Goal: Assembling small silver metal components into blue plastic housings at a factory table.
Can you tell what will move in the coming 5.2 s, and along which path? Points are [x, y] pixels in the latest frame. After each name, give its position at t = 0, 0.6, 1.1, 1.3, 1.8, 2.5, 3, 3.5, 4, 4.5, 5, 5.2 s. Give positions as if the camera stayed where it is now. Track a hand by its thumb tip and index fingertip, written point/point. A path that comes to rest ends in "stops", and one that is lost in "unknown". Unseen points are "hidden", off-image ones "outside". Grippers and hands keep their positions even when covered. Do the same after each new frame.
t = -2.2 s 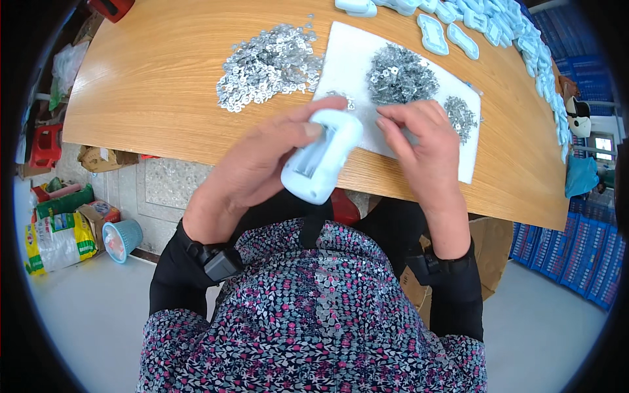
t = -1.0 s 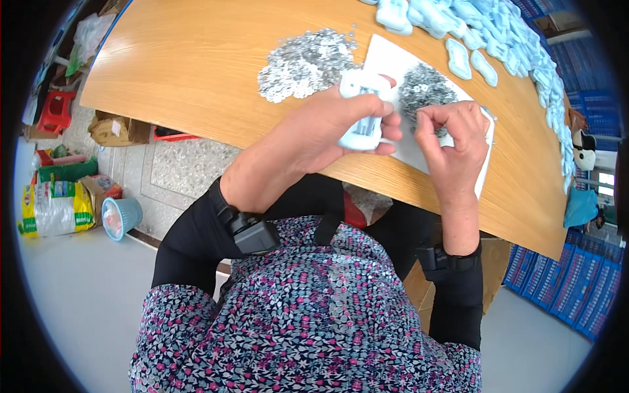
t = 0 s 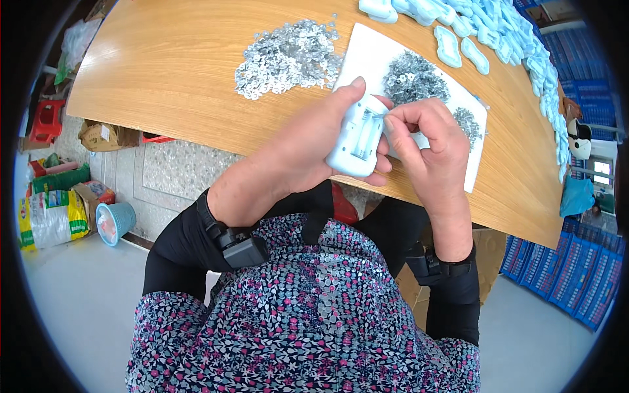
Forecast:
light blue plastic housing: [359, 138] [371, 149] [382, 167] [375, 156] [369, 160] [403, 129] [409, 114] [410, 110] [397, 145] [392, 138] [391, 147] [393, 150]
small silver spring contact: hidden hidden hidden hidden hidden hidden hidden [423, 142] [430, 154] [432, 135] [415, 130] [409, 129]
left hand: [358, 80]/[390, 112] [374, 97]/[397, 118] [382, 148]/[398, 131] [385, 132]/[408, 134] [379, 133]/[406, 149] [392, 104]/[409, 104] [395, 106]/[402, 90] [407, 108]/[406, 95] [414, 127]/[422, 127] [401, 120]/[411, 115] [395, 114]/[410, 117] [398, 117]/[411, 120]
right hand: [390, 131]/[397, 120] [405, 132]/[400, 120] [408, 142]/[400, 132] [415, 139]/[409, 124] [398, 147]/[398, 137] [444, 147]/[441, 138] [376, 149]/[379, 134] [429, 146]/[420, 141] [440, 155]/[432, 145] [439, 143]/[432, 133] [421, 139]/[418, 134] [414, 143]/[417, 135]

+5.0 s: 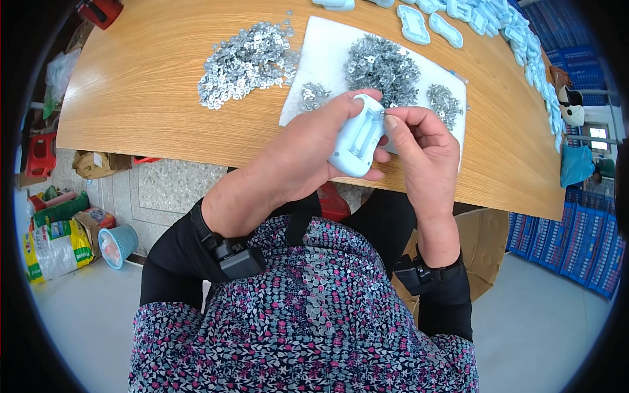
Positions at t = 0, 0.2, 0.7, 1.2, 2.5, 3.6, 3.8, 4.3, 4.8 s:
light blue plastic housing: [359, 136] [362, 139] [363, 138] [371, 151] [345, 150] hidden hidden hidden hidden
light blue plastic housing: [414, 25] [414, 25] [414, 25] [414, 25] [414, 25] [414, 25] [414, 25] [419, 23] [381, 133]
left hand: [356, 101]/[378, 102] [360, 103]/[380, 105] [361, 107]/[372, 102] [366, 127]/[379, 109] [360, 112]/[397, 108] [376, 170]/[395, 164] [375, 170]/[393, 163] [342, 134]/[367, 128] [369, 99]/[387, 95]
right hand: [390, 123]/[387, 118] [384, 129]/[386, 119] [379, 154]/[381, 119] [397, 129]/[387, 120] [391, 135]/[383, 114] [494, 219]/[495, 216] [475, 139]/[477, 135] [420, 37]/[425, 33] [419, 154]/[384, 152]

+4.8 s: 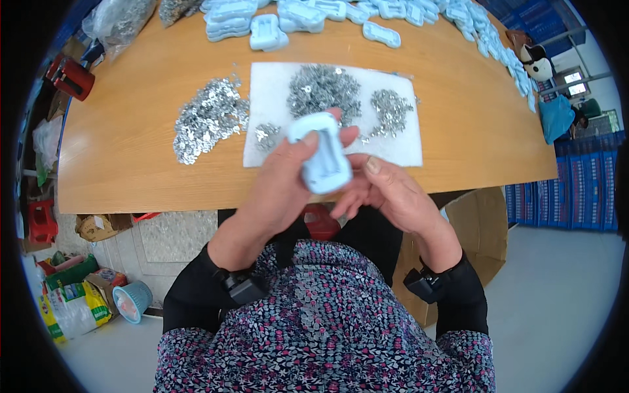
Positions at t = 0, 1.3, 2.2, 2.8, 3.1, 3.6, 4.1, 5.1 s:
light blue plastic housing: [320, 152] [306, 161] [321, 165] [324, 168] [324, 168] [327, 175] [325, 181] [310, 178]
small silver metal contact: hidden [341, 159] [342, 186] [343, 146] hidden hidden hidden hidden
left hand: [307, 125]/[331, 114] [331, 161]/[335, 132] [321, 138]/[339, 128] [317, 141]/[340, 135] [316, 144]/[336, 138] [320, 149]/[341, 142] [328, 166]/[338, 137] [317, 157]/[344, 163]
right hand: [369, 160]/[341, 166] [353, 163]/[350, 160] [359, 183]/[347, 164] [351, 151]/[353, 146] [364, 154]/[362, 140] [352, 158]/[349, 149] [352, 165]/[348, 156] [338, 160]/[336, 152]

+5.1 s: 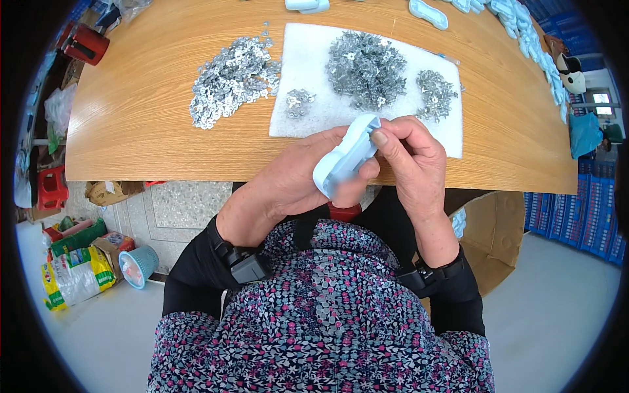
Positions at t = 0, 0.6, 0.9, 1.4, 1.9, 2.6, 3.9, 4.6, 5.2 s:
light blue plastic housing: [347, 155] [374, 139] [299, 129] [224, 108] [249, 115] [259, 117] [245, 109] [244, 111] [277, 99]
small silver metal contact: hidden hidden hidden [313, 98] [331, 113] hidden [303, 169] hidden hidden
left hand: [354, 131]/[384, 142] [358, 122]/[370, 98] [282, 101]/[311, 84] [204, 97]/[229, 54] [251, 105]/[274, 72] [239, 87]/[288, 77] [240, 87]/[262, 68] [215, 83]/[259, 68] [224, 77]/[286, 46]
right hand: [376, 137]/[374, 128] [387, 160]/[398, 136] [387, 141]/[389, 124] [335, 104]/[332, 102] [350, 115]/[347, 113] [338, 115]/[337, 111] [341, 158]/[341, 147] [329, 156]/[326, 152] [315, 133]/[306, 130]

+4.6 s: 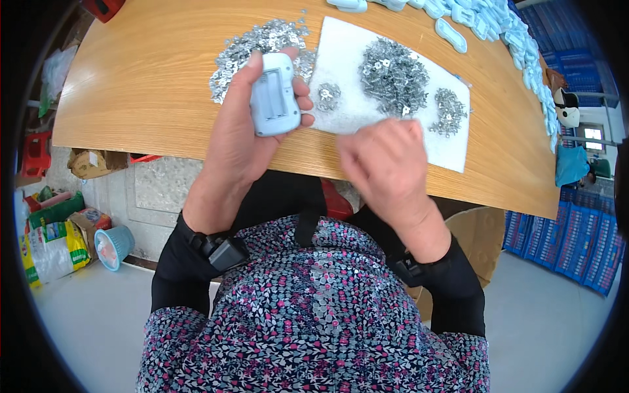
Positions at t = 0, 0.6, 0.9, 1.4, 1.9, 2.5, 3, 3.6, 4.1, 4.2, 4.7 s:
light blue plastic housing: [273, 94] [317, 88] [355, 159] [350, 175] [351, 157] [372, 134] [368, 127] [331, 127] [350, 137] [355, 139] [379, 144]
small silver metal contact: hidden hidden hidden hidden hidden [405, 141] [394, 133] hidden hidden hidden hidden
left hand: [252, 58]/[295, 53] [267, 53]/[336, 39] [305, 70]/[366, 100] [374, 155]/[385, 155] [376, 151]/[385, 134] [400, 145]/[405, 106] [391, 137]/[397, 103] [365, 128]/[359, 93] [382, 137]/[378, 103] [386, 141]/[381, 106] [404, 149]/[402, 117]
right hand: [351, 155]/[350, 151] [348, 130]/[333, 125] [392, 160]/[386, 137] [437, 127]/[438, 119] [429, 134]/[430, 127] [409, 152]/[418, 140] [436, 136]/[435, 125] [397, 123]/[394, 115] [455, 144]/[455, 137] [445, 140]/[446, 132] [444, 135]/[449, 134]

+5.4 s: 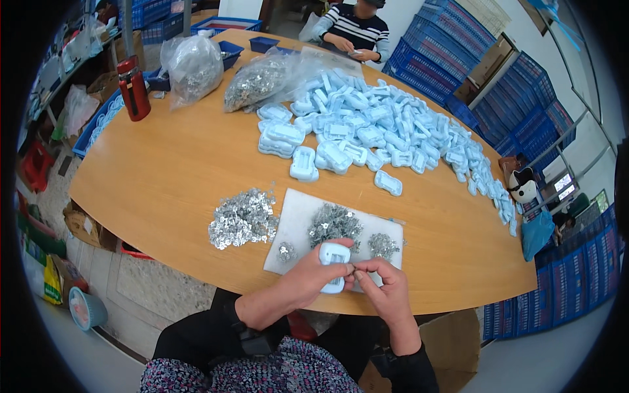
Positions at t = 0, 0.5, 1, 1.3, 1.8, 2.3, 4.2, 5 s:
light blue plastic housing: [333, 267] [330, 264] [327, 276] [328, 280] [309, 255] [263, 249] [307, 281] [312, 286]
left hand: [350, 267]/[351, 246] [351, 267]/[348, 242] [318, 242]/[350, 253] [321, 247]/[349, 257] [293, 223]/[328, 224] [243, 218]/[281, 217] [303, 248]/[330, 258] [310, 254]/[331, 264]
right hand: [356, 277]/[358, 269] [359, 271]/[353, 264] [356, 273]/[353, 268] [354, 275]/[352, 270] [364, 280]/[364, 276] [364, 262]/[364, 258] [329, 278]/[331, 270] [329, 279]/[327, 265]

